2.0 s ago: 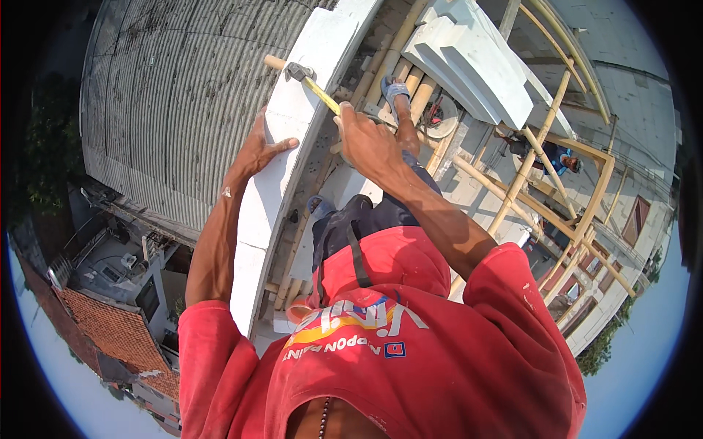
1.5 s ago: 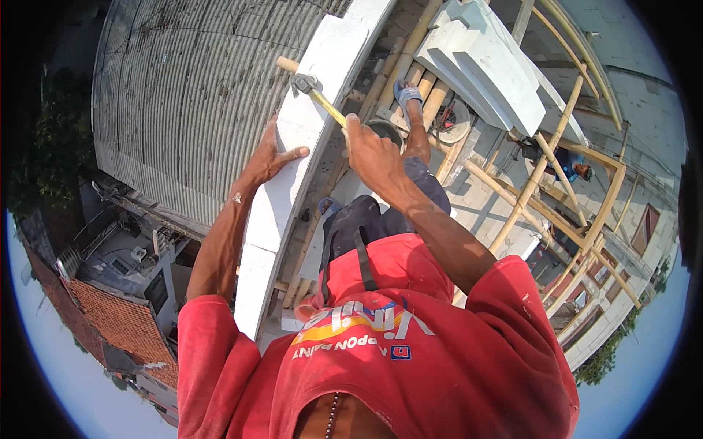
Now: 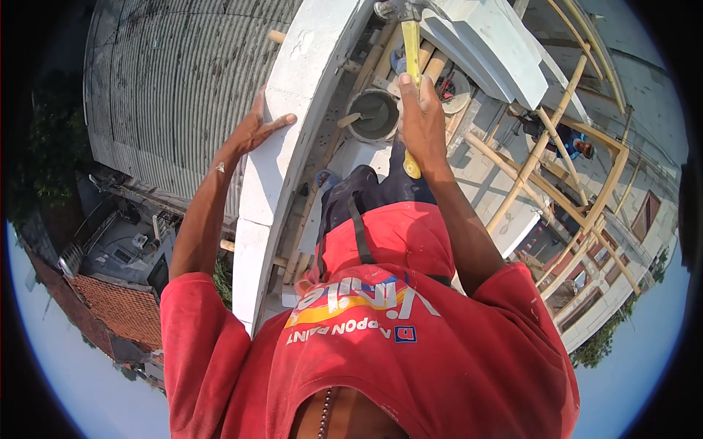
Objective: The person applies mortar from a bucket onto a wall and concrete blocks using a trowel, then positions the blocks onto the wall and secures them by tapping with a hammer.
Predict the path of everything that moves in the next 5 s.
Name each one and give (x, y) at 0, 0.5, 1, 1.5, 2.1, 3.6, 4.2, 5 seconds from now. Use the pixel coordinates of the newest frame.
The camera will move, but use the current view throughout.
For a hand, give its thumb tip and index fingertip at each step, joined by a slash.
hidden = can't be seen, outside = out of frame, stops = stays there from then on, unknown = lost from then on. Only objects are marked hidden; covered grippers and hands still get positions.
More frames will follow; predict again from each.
yellow-handled claw hammer: (411, 46) (382, 60) (316, 79) (481, 48) (489, 32) (480, 42) stops
wooden-handled masonry trowel: (354, 117) (354, 117) (354, 117) (354, 117) (354, 117) (334, 152) (339, 162) (350, 83)
left hand: (297, 120)/(268, 85) (288, 122)/(261, 89) (286, 121)/(263, 88) (263, 88)/(263, 96) (249, 98)/(247, 111) (251, 91)/(247, 106) (260, 85)/(257, 105) (264, 85)/(256, 103)
right hand: (401, 82)/(409, 87) (389, 102)/(398, 101) (342, 109)/(356, 107) (477, 68)/(478, 77) (480, 46)/(491, 51) (321, 164)/(334, 163) (337, 188)/(330, 195) (338, 123)/(348, 118)

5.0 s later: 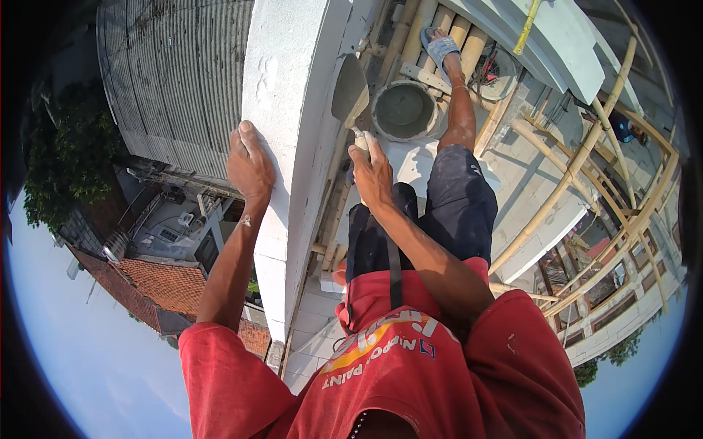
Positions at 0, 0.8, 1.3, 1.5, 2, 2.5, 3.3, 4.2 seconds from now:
wooden-handled masonry trowel: (353, 104) (361, 51) (347, 143) (361, 209) (312, 215) (312, 200) (507, 106) outside
left hand: (244, 125)/(249, 137) (246, 123)/(249, 132) (246, 123)/(248, 133) (248, 120)/(250, 133) (249, 123)/(249, 139) (250, 121)/(248, 130) (265, 105)/(250, 108) (270, 82)/(255, 91)
right hand: (349, 148)/(364, 134) (363, 89)/(373, 80) (362, 174)/(363, 168) (354, 195)/(355, 204) (327, 226)/(334, 228) (321, 206)/(327, 215) (487, 142)/(485, 125) (508, 27)/(503, 37)

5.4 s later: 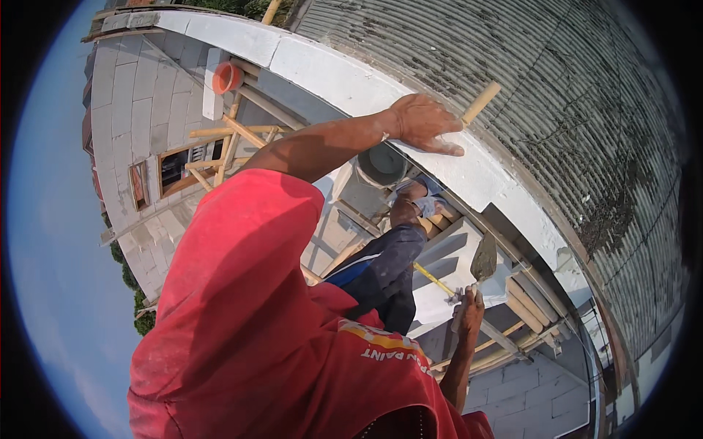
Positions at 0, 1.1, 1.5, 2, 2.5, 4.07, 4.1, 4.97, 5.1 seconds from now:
yellow-handled claw hammer: (437, 282) (437, 282) (437, 282) (437, 282) (429, 284) (502, 213) (506, 220) (481, 230) (475, 221)
wooden-handled masonry trowel: (482, 266) (486, 259) (474, 289) (405, 196) (413, 195) stops
left hand: (451, 154)/(443, 130) (448, 128)/(430, 115) (439, 120)/(422, 105) (450, 121)/(437, 108) (474, 126)/(458, 106) (430, 158)/(439, 121) stops
right hand: (468, 287)/(464, 292) (460, 286)/(461, 281) (450, 302)/(444, 303) (382, 207)/(389, 202) (439, 281)/(423, 290) (475, 249)/(480, 248) (478, 249)/(483, 248) (465, 245)/(472, 247) (460, 242)/(467, 244)

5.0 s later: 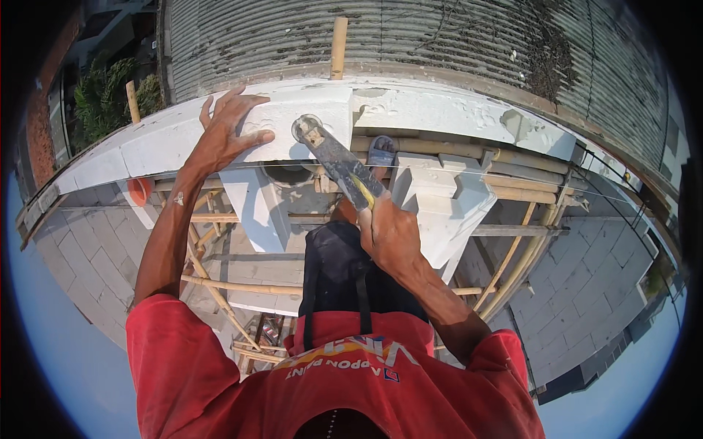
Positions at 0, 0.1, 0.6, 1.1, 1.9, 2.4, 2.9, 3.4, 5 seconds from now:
yellow-handled claw hammer: (349, 178) (353, 169) (388, 25) (387, 22) (436, 236) (433, 240) (419, 238) stops
wooden-handled masonry trowel: (328, 171) (328, 171) (328, 171) (328, 171) (328, 171) (328, 171) (328, 171) hidden (303, 159)
right hand: (357, 201)/(370, 196) (359, 198)/(371, 194) (392, 49)/(401, 69) (400, 39)/(416, 59) (429, 261)/(432, 252) (425, 241)/(420, 244) (416, 235)/(425, 241) (341, 181)/(347, 168) (325, 175)/(335, 167)

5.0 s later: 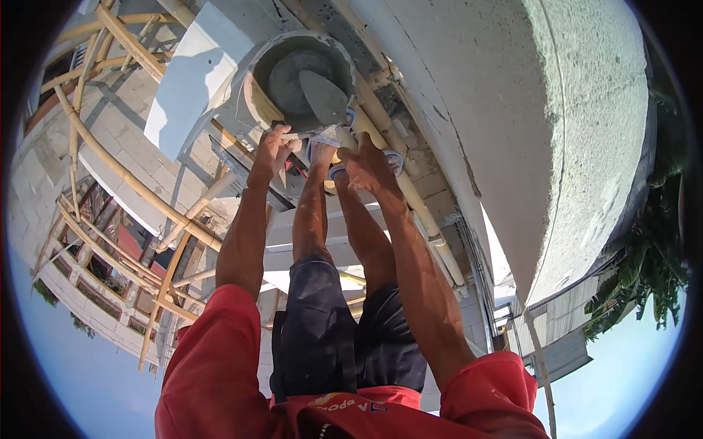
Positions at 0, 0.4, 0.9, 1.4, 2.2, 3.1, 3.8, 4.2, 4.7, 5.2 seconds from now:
wooden-handled masonry trowel: (327, 106) (378, 178) (388, 258) (379, 251) (470, 249) (475, 252) (352, 235) (364, 233) (449, 301) (471, 260)
mortar bucket: (300, 85) (338, 182) (410, 237) (394, 212) (362, 181) (311, 102) (352, 167) (371, 194) (404, 212) (370, 175)
left hand: (286, 141)/(279, 131) (274, 196)/(271, 189) (336, 215)/(319, 197) (327, 185)/(324, 160) (312, 148)/(303, 140) (281, 65)/(253, 54) (325, 133)/(311, 120) (353, 163)/(360, 141) (392, 182)/(384, 168) (339, 137)/(323, 133)
right hand: (331, 153)/(344, 149) (366, 209)/(379, 193) (372, 291)/(372, 275) (334, 297)/(334, 274) (396, 260)/(405, 238) (441, 211)/(447, 216) (306, 215)/(304, 208) (327, 202)/(309, 193) (389, 290)/(388, 264) (444, 229)/(444, 235)

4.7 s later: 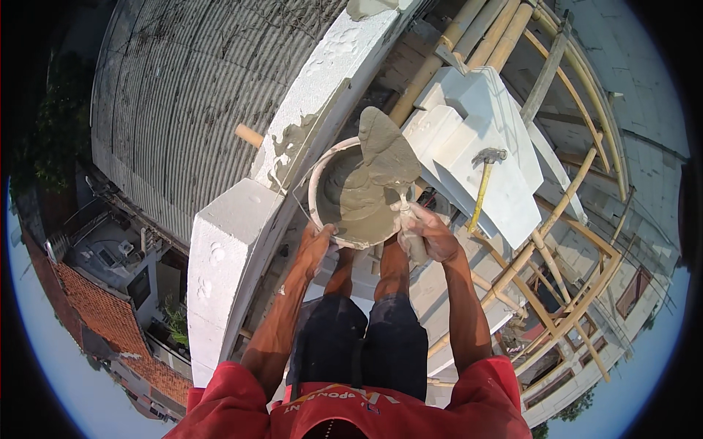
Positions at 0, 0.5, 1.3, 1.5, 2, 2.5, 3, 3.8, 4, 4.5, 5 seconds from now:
wooden-handled masonry trowel: (391, 159) (387, 76) (371, 220) (374, 213) (437, 49) (407, 75) (387, 221) (305, 199) (293, 166) (346, 56) (400, 198)
mortar bucket: (356, 195) (346, 220) (353, 216) (353, 201) (364, 183) (362, 200) (361, 210) (349, 222) (350, 227) (356, 224) (371, 204)
left hand: (331, 222)/(331, 222) (320, 257)/(324, 261) (330, 249)/(327, 245) (327, 237)/(322, 232) (339, 218)/(337, 212) (341, 237)/(339, 230) (340, 246)/(331, 230) (333, 248)/(336, 250) (334, 253)/(337, 255) (336, 254)/(338, 249) (350, 236)/(327, 208)
right hand: (408, 218)/(393, 212) (379, 114)/(390, 103) (371, 244)/(381, 233) (394, 244)/(395, 249) (435, 102)/(426, 92) (406, 118)/(416, 106) (394, 250)/(401, 242) (353, 246)/(350, 217) (347, 205)/(333, 175) (382, 109)/(381, 83) (413, 239)/(423, 226)

